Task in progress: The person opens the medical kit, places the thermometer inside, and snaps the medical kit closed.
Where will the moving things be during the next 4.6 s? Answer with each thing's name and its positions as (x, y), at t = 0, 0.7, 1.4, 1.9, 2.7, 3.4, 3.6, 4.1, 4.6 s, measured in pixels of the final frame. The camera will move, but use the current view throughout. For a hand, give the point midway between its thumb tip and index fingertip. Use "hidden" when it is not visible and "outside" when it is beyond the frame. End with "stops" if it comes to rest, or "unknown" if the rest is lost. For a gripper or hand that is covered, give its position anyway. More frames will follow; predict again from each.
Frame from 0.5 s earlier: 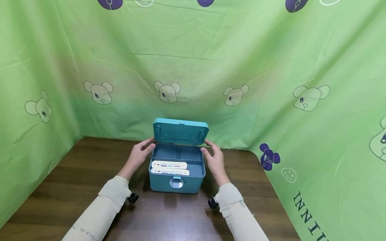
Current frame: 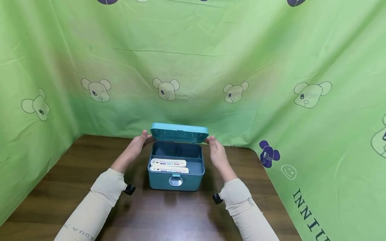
left hand: (162, 132) (163, 136) (164, 145) (164, 153) (163, 161) (165, 158) (165, 156) (167, 158) (168, 158)
right hand: (218, 138) (212, 143) (213, 152) (211, 159) (210, 168) (211, 165) (211, 163) (211, 165) (188, 173)

